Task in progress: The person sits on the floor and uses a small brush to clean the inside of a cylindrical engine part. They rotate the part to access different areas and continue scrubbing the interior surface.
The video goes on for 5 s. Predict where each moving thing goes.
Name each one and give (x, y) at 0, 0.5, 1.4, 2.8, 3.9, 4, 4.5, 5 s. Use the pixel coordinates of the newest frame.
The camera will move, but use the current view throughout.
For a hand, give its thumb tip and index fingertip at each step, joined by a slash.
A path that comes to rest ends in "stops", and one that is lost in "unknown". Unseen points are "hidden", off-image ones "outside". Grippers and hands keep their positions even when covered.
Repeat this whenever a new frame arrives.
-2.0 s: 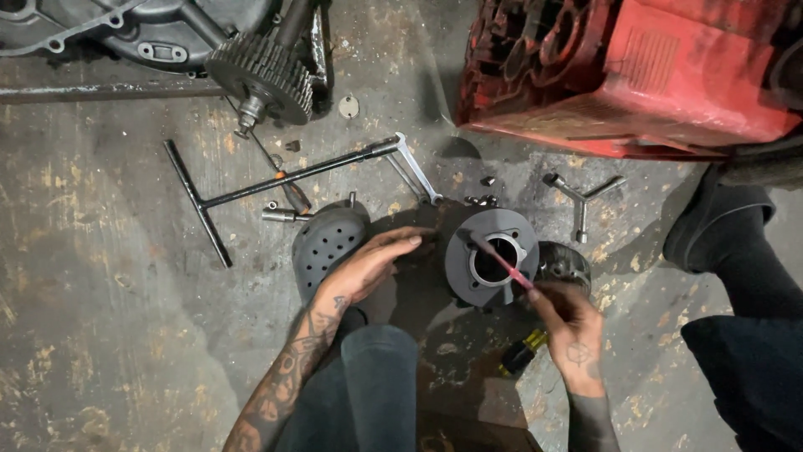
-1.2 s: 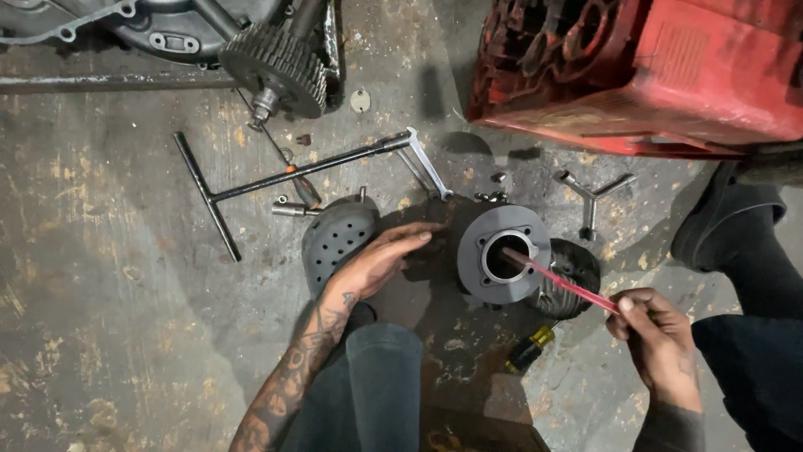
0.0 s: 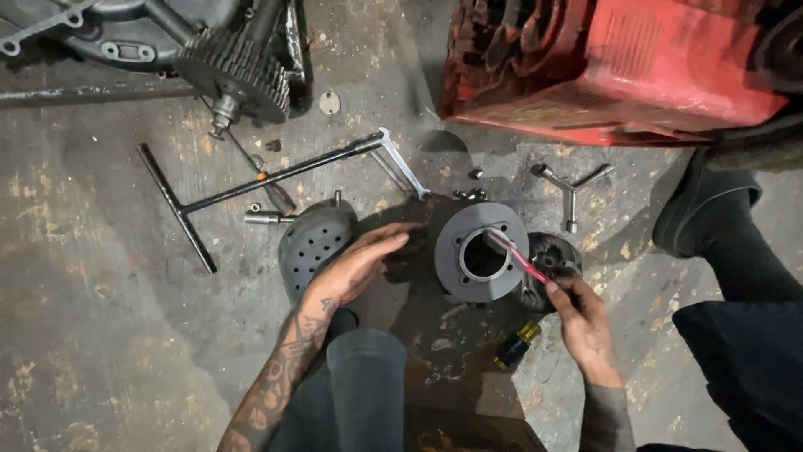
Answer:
pink toothbrush: (527, 265) (491, 269) (490, 263) (544, 293) (487, 296) (509, 297) (539, 256) (496, 287)
right hand: (551, 290)/(548, 290) (519, 292)/(517, 287) (523, 297)/(527, 282) (582, 312)/(579, 297) (524, 316)/(521, 298) (556, 315)/(546, 297) (568, 289)/(565, 281) (538, 312)/(531, 300)

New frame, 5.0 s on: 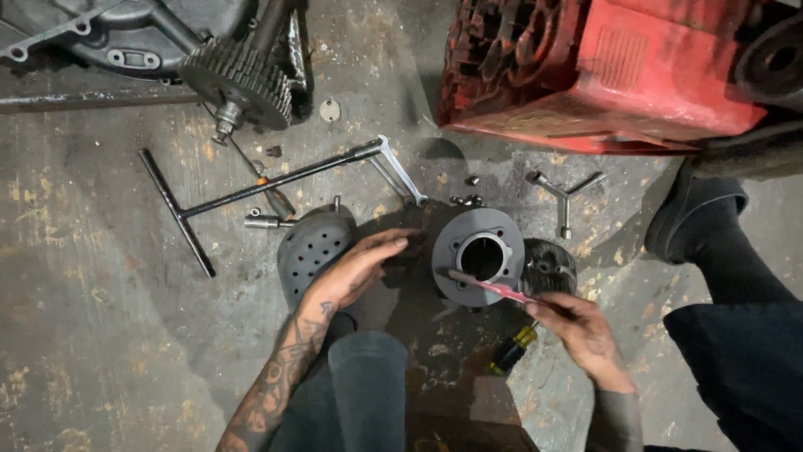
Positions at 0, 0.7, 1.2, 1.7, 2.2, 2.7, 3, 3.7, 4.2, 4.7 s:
pink toothbrush: (496, 289) (556, 282) (549, 280) (515, 264) (558, 289) (509, 260) (476, 275) (521, 258) (559, 287) (523, 262)
right hand: (536, 314)/(529, 302) (587, 304)/(580, 300) (580, 305)/(571, 300) (539, 300)/(538, 291) (591, 310)/(583, 306) (525, 291)/(530, 284) (505, 300)/(510, 288) (540, 293)/(538, 286) (594, 311)/(589, 305) (553, 284)/(552, 280)

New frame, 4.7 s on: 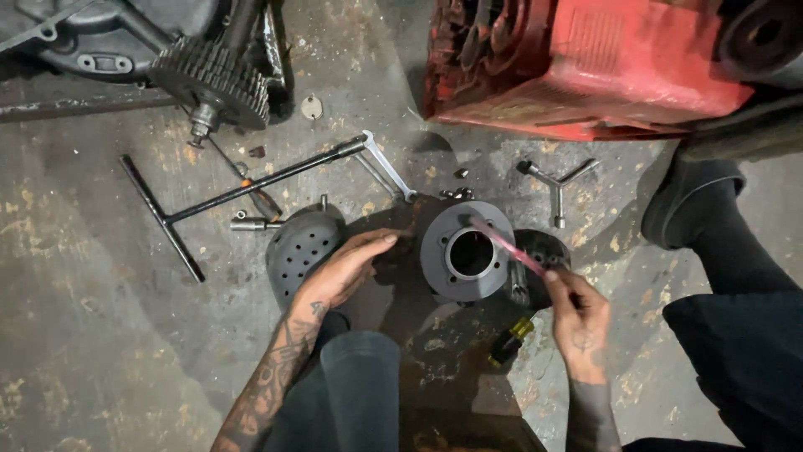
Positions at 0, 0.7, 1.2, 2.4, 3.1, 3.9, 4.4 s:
pink toothbrush: (516, 254) (522, 291) (519, 253) (506, 255) (545, 251) (539, 286) (543, 271)
right hand: (547, 275)/(546, 271) (562, 301)/(559, 301) (549, 278)/(545, 288) (527, 283)/(527, 284) (565, 278)/(567, 289) (578, 303)/(570, 304) (578, 291)/(571, 293)

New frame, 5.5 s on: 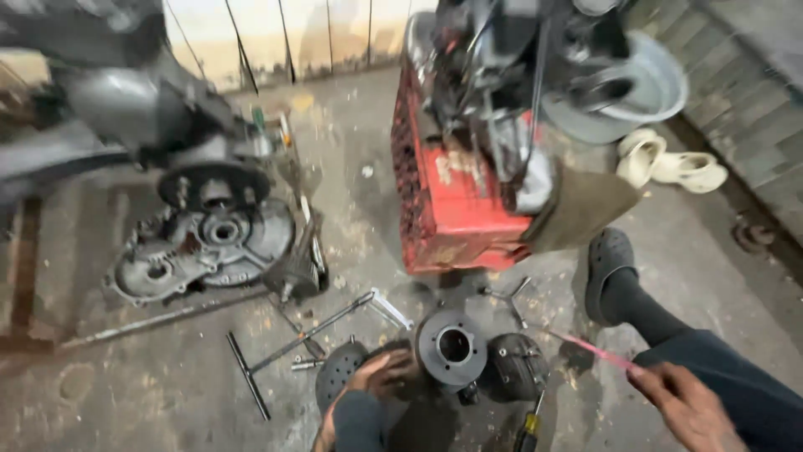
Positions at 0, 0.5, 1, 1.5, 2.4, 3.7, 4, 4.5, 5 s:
pink toothbrush: (596, 350) outside (661, 276) (568, 306) (505, 307) (539, 290) (507, 307) (510, 336) (530, 300)
gray finned engine cylinder: (452, 349) (452, 349) (452, 349) (452, 349) (454, 309) (433, 337) (436, 384) (400, 417) (408, 392)
right hand: (642, 373)/(652, 389) outside (684, 295)/(656, 345) (566, 327)/(555, 320) (515, 348)/(508, 337) (551, 333)/(548, 322) (527, 342)/(520, 337) (495, 409)/(483, 367) (510, 376)/(506, 332)

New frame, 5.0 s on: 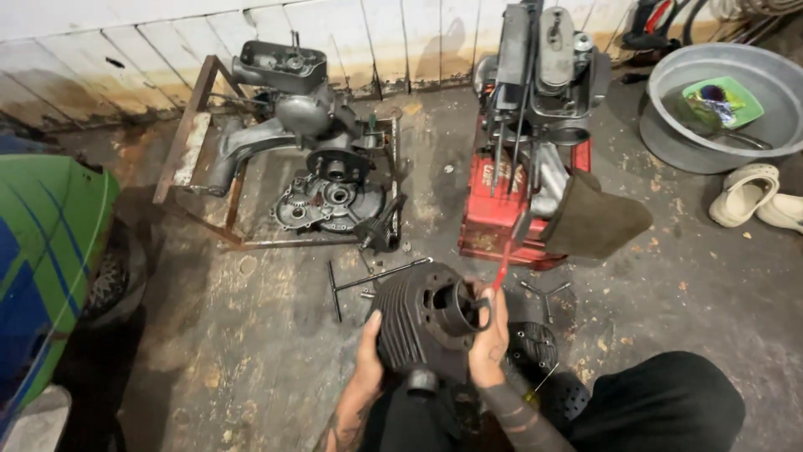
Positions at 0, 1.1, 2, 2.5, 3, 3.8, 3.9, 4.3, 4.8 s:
pink toothbrush: (504, 261) (458, 295) (445, 346) (464, 340) (468, 315) (462, 274) (448, 267) (410, 260) (388, 263)
gray finned engine cylinder: (424, 321) (382, 293) (367, 285) (374, 285) (378, 270) (392, 272) (392, 272) (375, 274) (356, 279)
left hand: (375, 319)/(399, 307) (358, 310)/(358, 285) (373, 317)/(363, 283) (368, 309)/(366, 275) (389, 311)/(367, 267) (430, 316)/(391, 272) (432, 319)/(394, 273) (421, 321)/(352, 268) (418, 316)/(333, 273)
right hand: (487, 306)/(491, 285) (461, 321)/(451, 311) (478, 353)/(476, 335) (492, 343)/(492, 326) (494, 322)/(490, 307) (487, 287)/(487, 278) (475, 280)/(477, 269) (441, 259)/(441, 244) (414, 251)/(416, 241)

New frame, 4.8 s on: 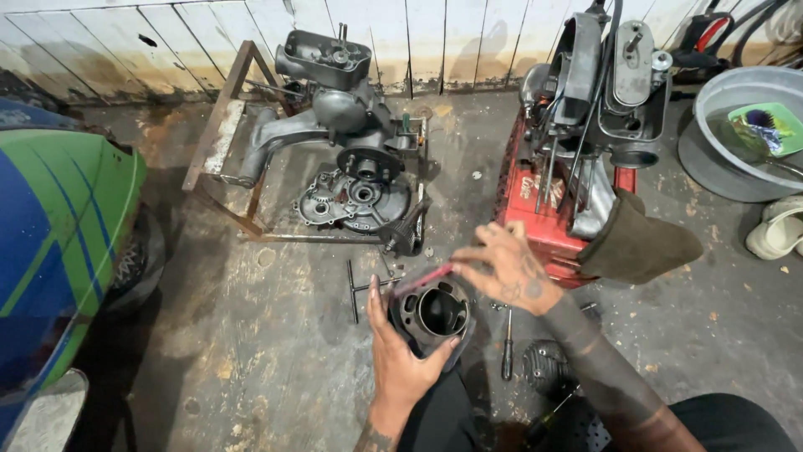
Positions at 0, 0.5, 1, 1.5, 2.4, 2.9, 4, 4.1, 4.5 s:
pink toothbrush: (427, 277) (495, 310) (497, 326) (496, 332) (502, 338) (482, 355) (498, 331) (494, 337) (499, 332)
left hand: (460, 339)/(373, 288) (446, 337)/(397, 284) (441, 329)/(406, 284) (436, 327)/(405, 285) (436, 329)/(409, 287) stops
right hand: (456, 268)/(456, 256) (521, 334)/(516, 322) (518, 348)/(512, 340) (522, 352)/(519, 341) (525, 349)/(522, 339) (512, 360)/(508, 350) (526, 340)/(527, 331) stops

